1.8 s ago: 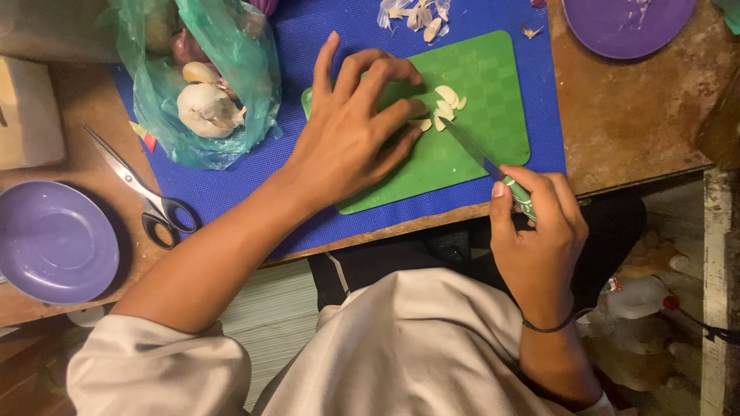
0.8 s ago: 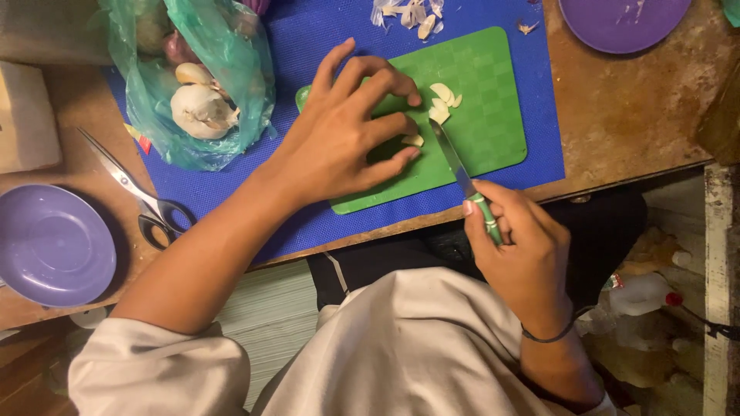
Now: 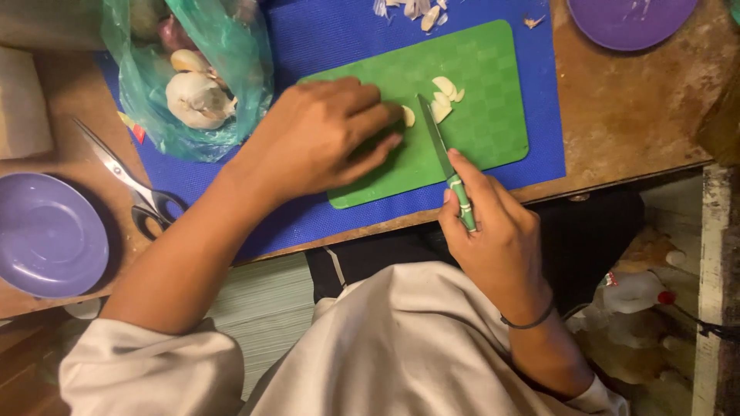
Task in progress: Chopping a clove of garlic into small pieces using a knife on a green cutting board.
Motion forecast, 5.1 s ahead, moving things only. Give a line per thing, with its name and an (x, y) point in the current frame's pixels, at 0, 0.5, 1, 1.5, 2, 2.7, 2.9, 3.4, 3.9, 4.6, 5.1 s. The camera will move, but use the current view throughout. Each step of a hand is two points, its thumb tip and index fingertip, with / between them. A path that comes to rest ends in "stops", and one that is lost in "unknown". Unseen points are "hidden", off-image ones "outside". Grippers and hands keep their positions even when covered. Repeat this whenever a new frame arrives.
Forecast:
green-handled knife: (447, 166) (452, 164) (445, 169) (428, 157) (436, 167) (430, 156) (427, 152) (425, 150) (421, 144) (427, 150) (422, 146)
left hand: (399, 135)/(396, 117) (391, 159)/(411, 133) (402, 139)/(419, 100) (383, 145)/(399, 125) (389, 151)/(408, 125) (401, 158)/(407, 120) stops
right hand: (456, 189)/(451, 154) (463, 186)/(456, 152) (453, 190)/(447, 155) (437, 177)/(428, 141) (442, 189)/(440, 153) (440, 185)/(433, 152) (438, 185)/(432, 153) (436, 187)/(428, 153) (437, 186)/(423, 148) (446, 190)/(428, 152) (442, 184)/(424, 150)

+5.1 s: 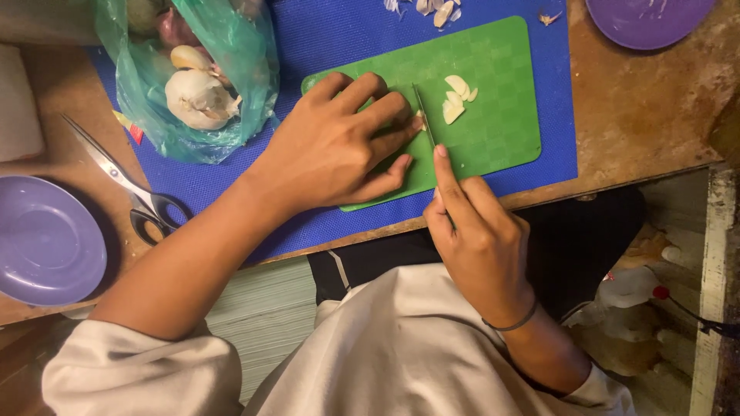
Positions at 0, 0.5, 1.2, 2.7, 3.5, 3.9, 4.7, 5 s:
green-handled knife: (434, 147) (432, 145) (440, 153) (433, 155) (437, 147) (425, 154) (413, 154) (463, 168)
peeled garlic piece: (420, 120) (420, 120) (419, 122) (419, 120) (421, 118) (393, 122) (395, 114) (392, 114)
left hand: (411, 156)/(416, 120) (413, 155)/(414, 120) (409, 154)/(412, 122) (411, 154)/(412, 123) (413, 145)/(395, 129) (374, 112)/(379, 91) (383, 138)/(382, 105) (357, 104)/(376, 64)
right hand: (452, 186)/(436, 152) (450, 189)/(436, 150) (462, 193)/(443, 158) (446, 198)/(434, 160) (454, 184)/(439, 145) (449, 175)/(429, 149) (446, 178)/(417, 157) (482, 185)/(475, 170)

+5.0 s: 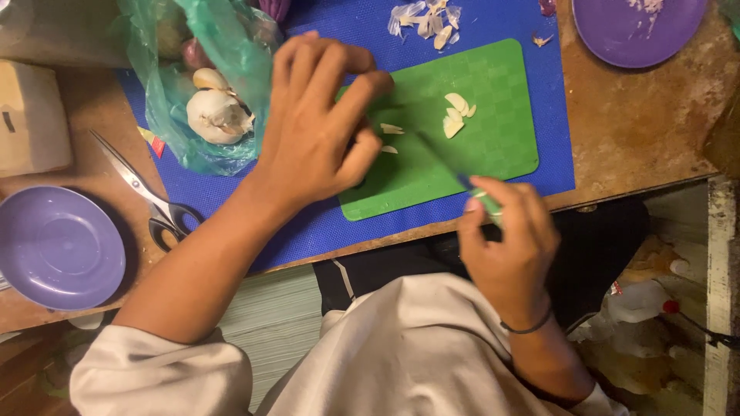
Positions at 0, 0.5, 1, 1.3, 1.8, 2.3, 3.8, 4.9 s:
green-handled knife: (462, 179) (504, 178) (485, 192) (484, 189) (465, 185) (461, 179) (451, 171) (452, 163)
garlic slice: hidden (452, 129) (437, 146) (435, 148) (433, 141) stops
left hand: (362, 120)/(380, 84) (409, 171)/(428, 143) (406, 156)/(418, 133) (413, 173)/(405, 167) (408, 169)/(420, 148) (407, 168)/(430, 147) stops
right hand: (481, 195)/(474, 181) (522, 194)/(513, 179) (510, 212)/(500, 198) (505, 204)/(497, 189) (477, 201)/(474, 182) (471, 198)/(466, 172) (473, 200)/(452, 170) (475, 194)/(455, 165)

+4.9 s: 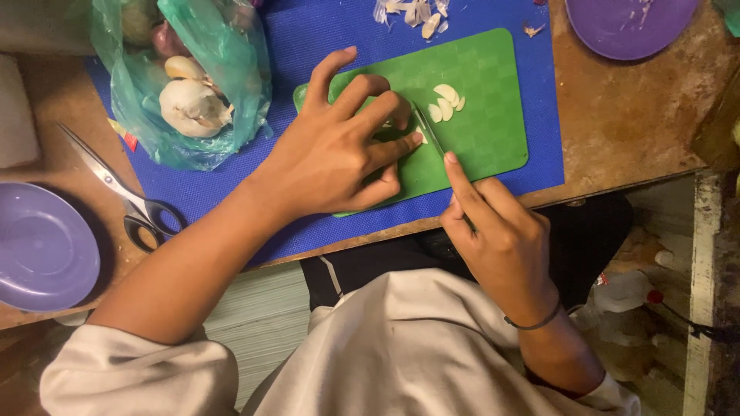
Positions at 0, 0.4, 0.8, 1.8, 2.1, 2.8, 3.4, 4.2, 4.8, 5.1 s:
green-handled knife: (443, 157) (440, 166) (439, 162) (444, 168) (438, 155) (456, 174) (462, 182) (460, 169) (468, 173) (471, 167)
garlic slice: (421, 135) (420, 132) (419, 132) (419, 128) (420, 127) (424, 119) (425, 119) (423, 121) (395, 134) hidden
left hand: (400, 160)/(416, 138) (400, 158)/(414, 137) (400, 158)/(413, 137) (403, 155)/(414, 133) (405, 156)/(417, 134) (402, 155)/(420, 125) (402, 154)/(414, 119) (393, 129)/(393, 107) (387, 126)/(402, 93) (393, 140)/(415, 110)
right hand: (466, 188)/(445, 159) (466, 197)/(444, 168) (465, 197)/(440, 165) (474, 205)/(447, 173) (465, 190)/(440, 157) (483, 207)/(458, 176) (491, 215)/(464, 183) (484, 198)/(461, 167) (493, 204)/(471, 170) (493, 197)/(475, 161)

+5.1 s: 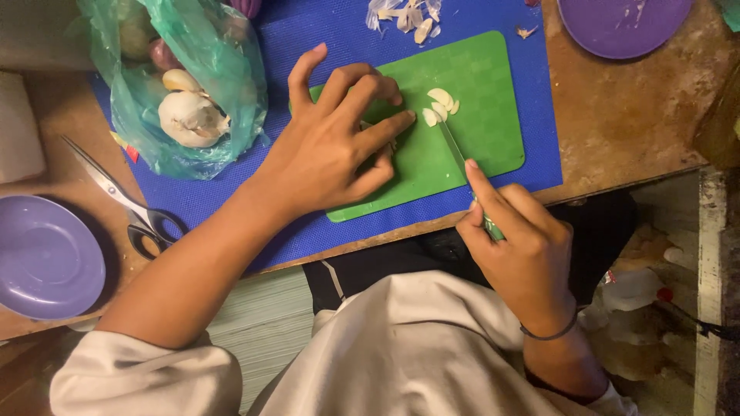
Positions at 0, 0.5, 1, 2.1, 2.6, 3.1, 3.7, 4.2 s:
green-handled knife: (465, 171) (464, 169) (462, 171) (458, 172) (458, 171) (449, 165) (441, 154) (444, 165)
right hand: (487, 200)/(468, 165) (485, 199)/(467, 163) (484, 198)/(465, 164) (481, 204)/(461, 167) (481, 201)/(462, 165) (471, 196)/(450, 161) (463, 192)/(444, 154) (467, 202)/(446, 168)

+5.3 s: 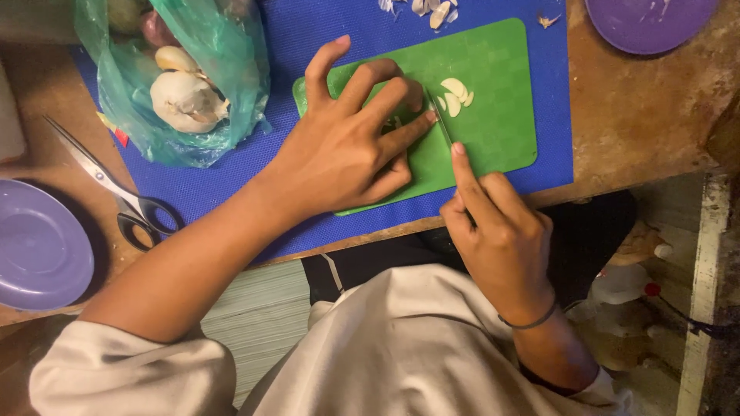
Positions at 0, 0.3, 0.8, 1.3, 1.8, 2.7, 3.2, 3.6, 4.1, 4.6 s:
green-handled knife: (450, 147) (452, 147) (452, 143) (474, 184) (474, 159) (453, 181) (481, 170) (496, 173) (487, 172) (478, 172)
garlic slice: (436, 110) (437, 109) (439, 109) (437, 110) (405, 130) (405, 130) (405, 130) (405, 130) (405, 130) hidden
left hand: (408, 145)/(426, 115) (410, 145)/(429, 114) (410, 149)/(427, 115) (410, 149)/(427, 113) (405, 143)/(415, 111) (387, 123)/(407, 81) (392, 136)/(419, 96) (396, 130)/(415, 96) (398, 131)/(416, 97) (400, 143)/(427, 109)
right hand: (475, 184)/(453, 149) (473, 187)/(455, 148) (472, 181)/(453, 143) (501, 221)/(478, 187) (495, 191)/(478, 152) (470, 204)/(456, 168) (496, 196)/(487, 158) (514, 200)/(500, 160) (504, 193)/(489, 155) (495, 195)/(482, 158)

